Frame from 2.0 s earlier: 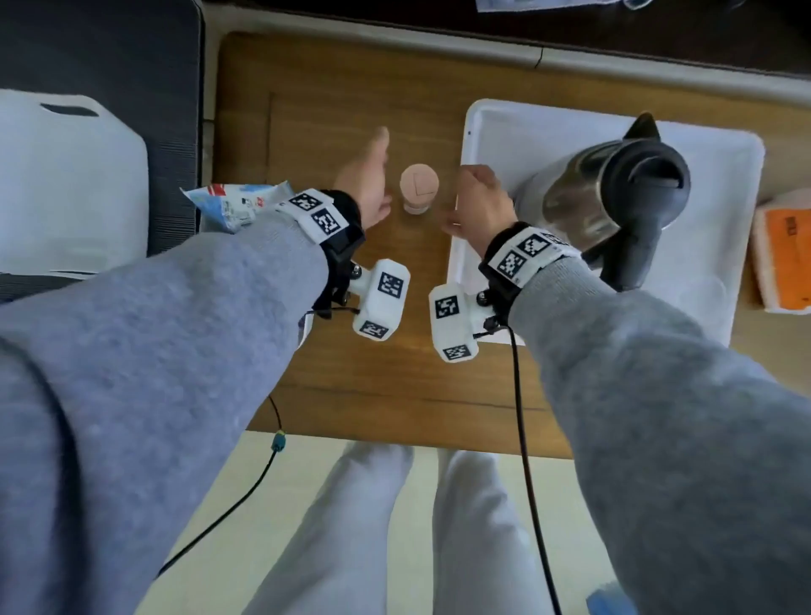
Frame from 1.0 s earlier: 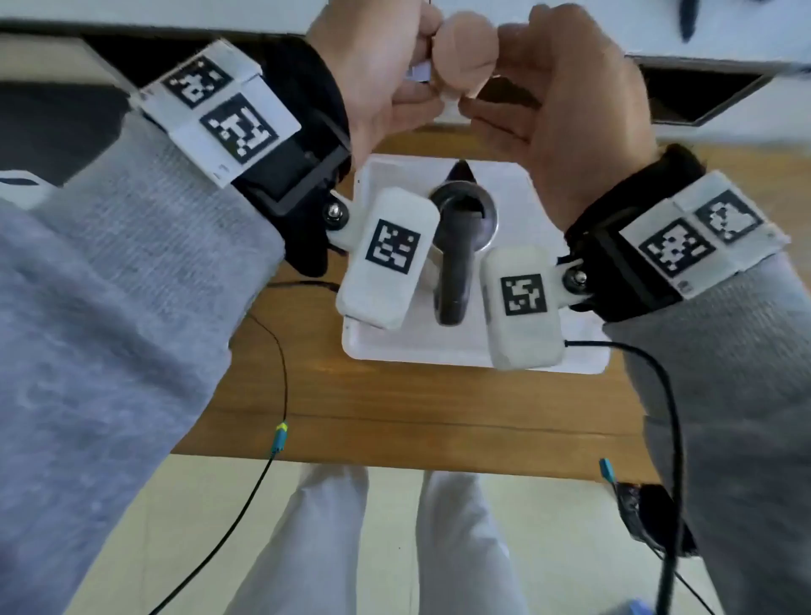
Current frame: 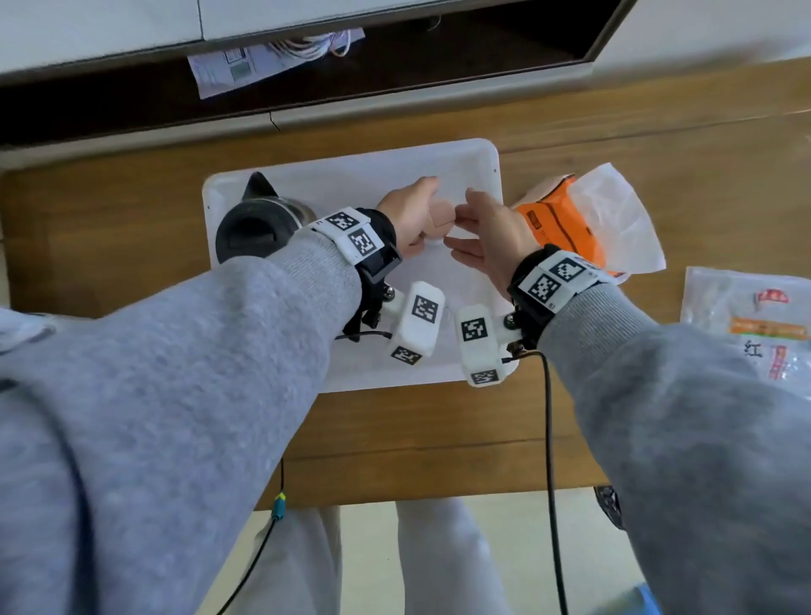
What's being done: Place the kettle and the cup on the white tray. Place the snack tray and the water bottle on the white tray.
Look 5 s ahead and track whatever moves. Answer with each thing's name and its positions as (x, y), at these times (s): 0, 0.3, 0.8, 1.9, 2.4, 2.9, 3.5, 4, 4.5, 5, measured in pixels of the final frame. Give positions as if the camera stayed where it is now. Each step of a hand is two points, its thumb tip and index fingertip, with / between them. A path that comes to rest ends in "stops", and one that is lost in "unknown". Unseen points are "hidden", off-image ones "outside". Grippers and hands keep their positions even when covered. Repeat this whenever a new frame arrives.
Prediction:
small pink-capped bottle: (438, 219) (603, 136) (603, 136) (603, 136) (603, 136) (603, 136) (603, 136) hidden hidden hidden
white bin with snack packets: (23, 330) (23, 330) (23, 330) (23, 330) (279, 216) (298, 203) (368, 196) (547, 244) stops
empty white plastic bin: (776, 144) (776, 144) (776, 144) (776, 144) (776, 144) (776, 144) (776, 144) (776, 144) (259, 83) (341, 160)
left hand: (440, 178)/(443, 204) (457, 192)/(455, 217) (675, 138)/(666, 169) (334, 187)/(339, 199) (267, 199)/(287, 239) (297, 184)/(318, 230) (337, 175)/(359, 215) (340, 107)/(344, 117) (306, 114)/(319, 134) (379, 168)/(405, 190)
right hand: (467, 192)/(451, 212) (494, 201)/(480, 215) (803, 134)/(729, 130) unknown

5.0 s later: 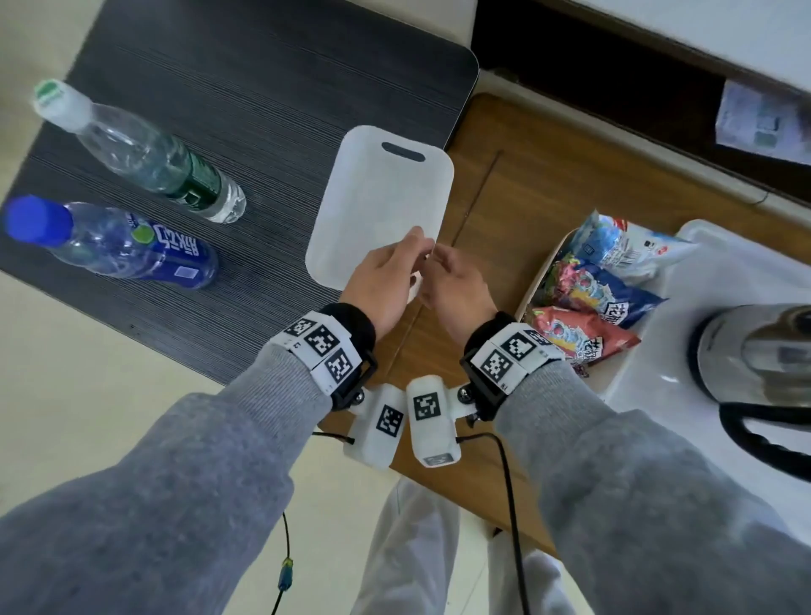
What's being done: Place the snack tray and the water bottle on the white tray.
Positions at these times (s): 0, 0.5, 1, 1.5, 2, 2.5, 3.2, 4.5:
white bin with snack packets: (596, 298) (596, 298) (596, 298) (596, 298) (596, 298) (596, 298) (596, 298) (540, 316)
empty white plastic bin: (380, 209) (434, 265) (443, 236) (488, 248) (498, 270) (460, 311) (389, 286) hidden
left hand: (424, 227)/(445, 245) (467, 288)/(489, 299) (464, 247)/(490, 254) (457, 215)/(466, 217) (430, 252)/(430, 268) (412, 298)/(402, 279) (492, 294)/(493, 291) (468, 261)/(486, 301)
right hand: (418, 258)/(418, 252) (469, 325)/(463, 299) (475, 291)/(457, 261) (502, 300)/(506, 260) (523, 323)/(506, 287) (480, 350)/(470, 320) (600, 334)/(594, 316) (541, 370)/(530, 329)

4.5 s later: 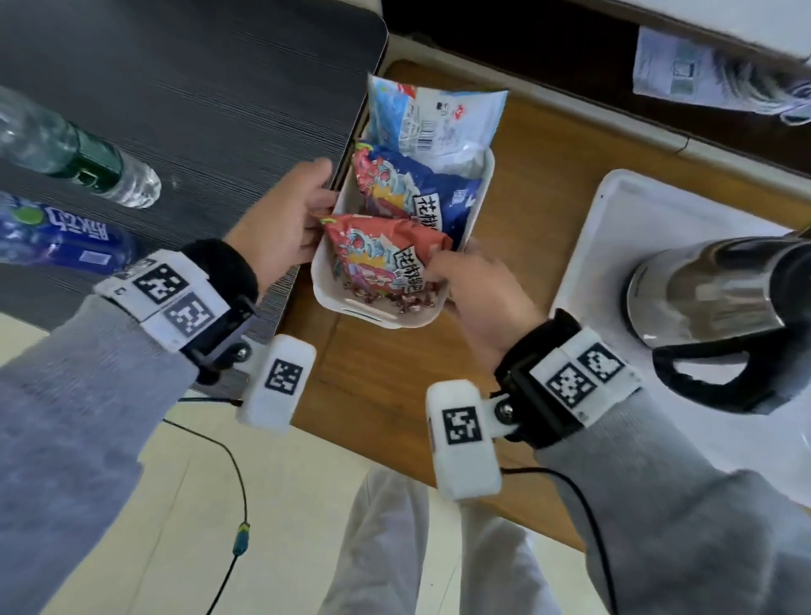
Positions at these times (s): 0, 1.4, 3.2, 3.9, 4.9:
white bin with snack packets: (405, 209) outside outside stops
blue-capped drink bottle: (63, 236) (63, 236) (63, 236) (63, 236) (180, 300)
left hand: (335, 168)/(365, 212) outside/(11, 282) (308, 279)/(336, 271) (302, 313)/(285, 272) (199, 356)/(186, 302)
right hand: (428, 275)/(426, 244) (96, 308)/(114, 264) (491, 180)/(503, 135) (357, 299)/(362, 234) (236, 329)/(231, 271)

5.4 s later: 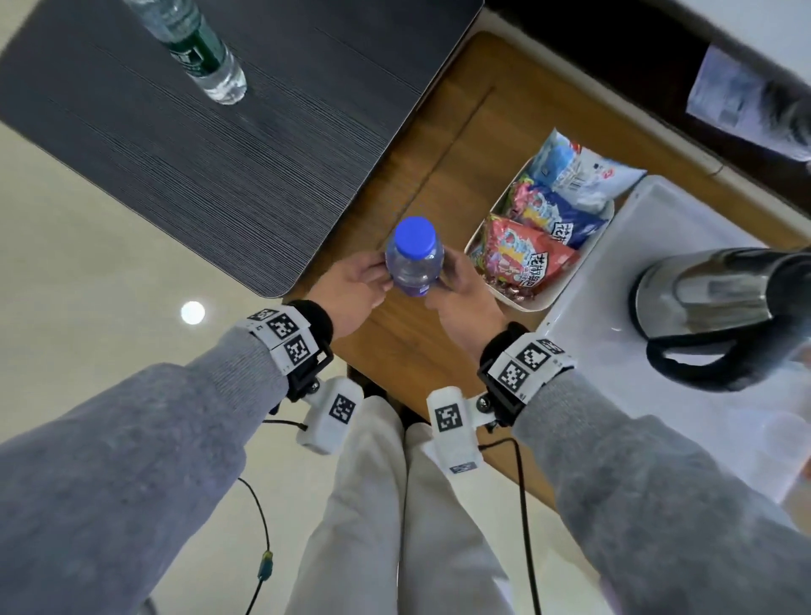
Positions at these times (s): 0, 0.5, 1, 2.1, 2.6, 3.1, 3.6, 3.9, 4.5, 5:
blue-capped drink bottle: (414, 257) (383, 240) outside stops
green-label water bottle: (190, 44) (190, 44) (190, 44) (190, 44) (586, 290) (682, 362) (675, 430) (644, 475) (749, 550) (599, 499)
left hand: (372, 301)/(390, 264) (345, 272)/(356, 236) (336, 253)/(342, 227) (375, 325)/(407, 314) (594, 305)/(596, 309) (687, 361)/(693, 361) (690, 413)/(676, 412) (634, 452)/(626, 447) (676, 494)/(668, 470) (522, 473)/(540, 430)
right hand: (424, 299)/(428, 253) (377, 256)/(388, 222) (428, 225)/(418, 216) (633, 384)/(599, 327) (676, 356)/(618, 342) (734, 382)/(700, 357) (708, 431)/(684, 404) (671, 470)/(643, 429) (694, 505)/(680, 474) (549, 481)/(559, 425)

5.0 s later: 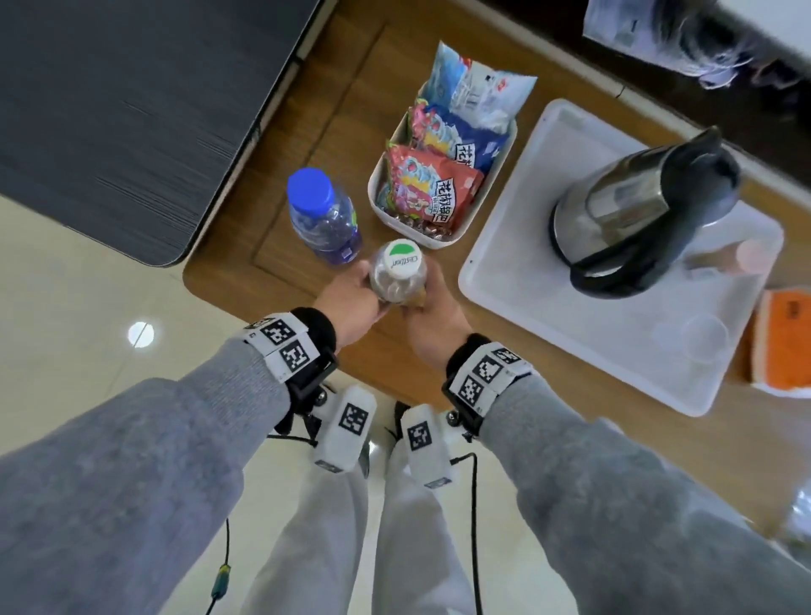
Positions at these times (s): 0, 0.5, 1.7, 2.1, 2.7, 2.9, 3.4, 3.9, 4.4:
blue-capped drink bottle: (324, 218) (324, 218) (324, 218) (324, 218) (631, 384) (715, 418) (752, 491) (796, 539) (782, 353)
green-label water bottle: (399, 270) (466, 272) outside stops
left hand: (382, 311)/(396, 270) (458, 289)/(460, 263) (478, 373)/(482, 333) (489, 275)/(505, 227) (607, 375)/(646, 348) (673, 400)/(696, 368) (694, 460)/(723, 442) (736, 498)/(748, 478) (751, 522)/(746, 500)
right hand: (409, 311)/(412, 259) (447, 303)/(467, 256) (558, 362)/(550, 340) (577, 288)/(595, 240) (614, 415)/(634, 366) (673, 443)/(702, 401) (706, 495)/(729, 478) (738, 556)/(774, 542) (757, 563)/(786, 557)

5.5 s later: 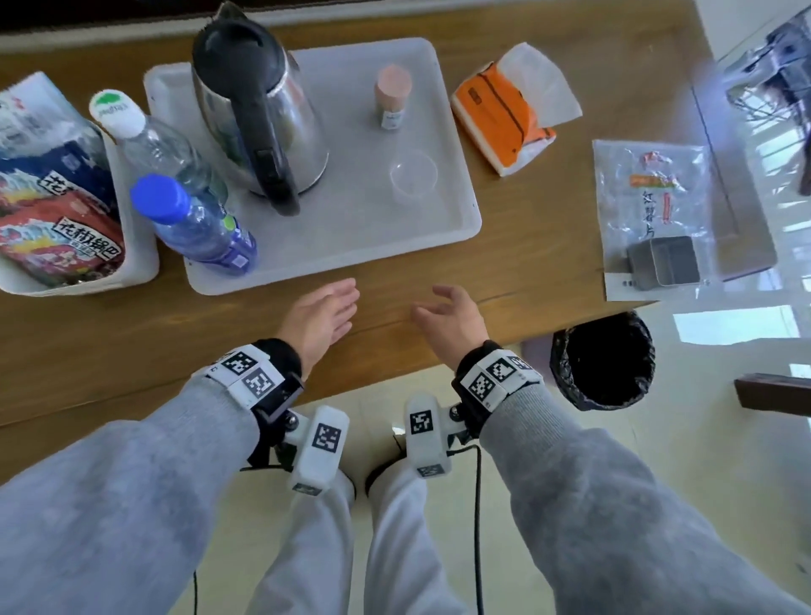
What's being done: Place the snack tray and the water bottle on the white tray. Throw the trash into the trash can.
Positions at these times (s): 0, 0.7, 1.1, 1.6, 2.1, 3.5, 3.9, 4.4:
orange tissue pack: (511, 110) (511, 110) (511, 110) (691, 219) (726, 273) (630, 239) stops
square metal tin: (663, 262) (663, 262) (663, 262) (663, 262) (663, 262) (663, 262) (663, 262) outside
left hand: (342, 298)/(355, 282) (407, 237)/(411, 226) (540, 220)/(556, 220) (695, 239)/(656, 241) (719, 271)/(687, 278) (798, 352)/(731, 351) (701, 292)/(656, 303) (693, 291)/(672, 313)
right hand: (417, 309)/(434, 288) (487, 262)/(501, 244) (613, 240)/(623, 225) (780, 269)/(754, 256) (777, 317)/(734, 307) outside (728, 379)/(706, 369) (726, 348)/(707, 332)

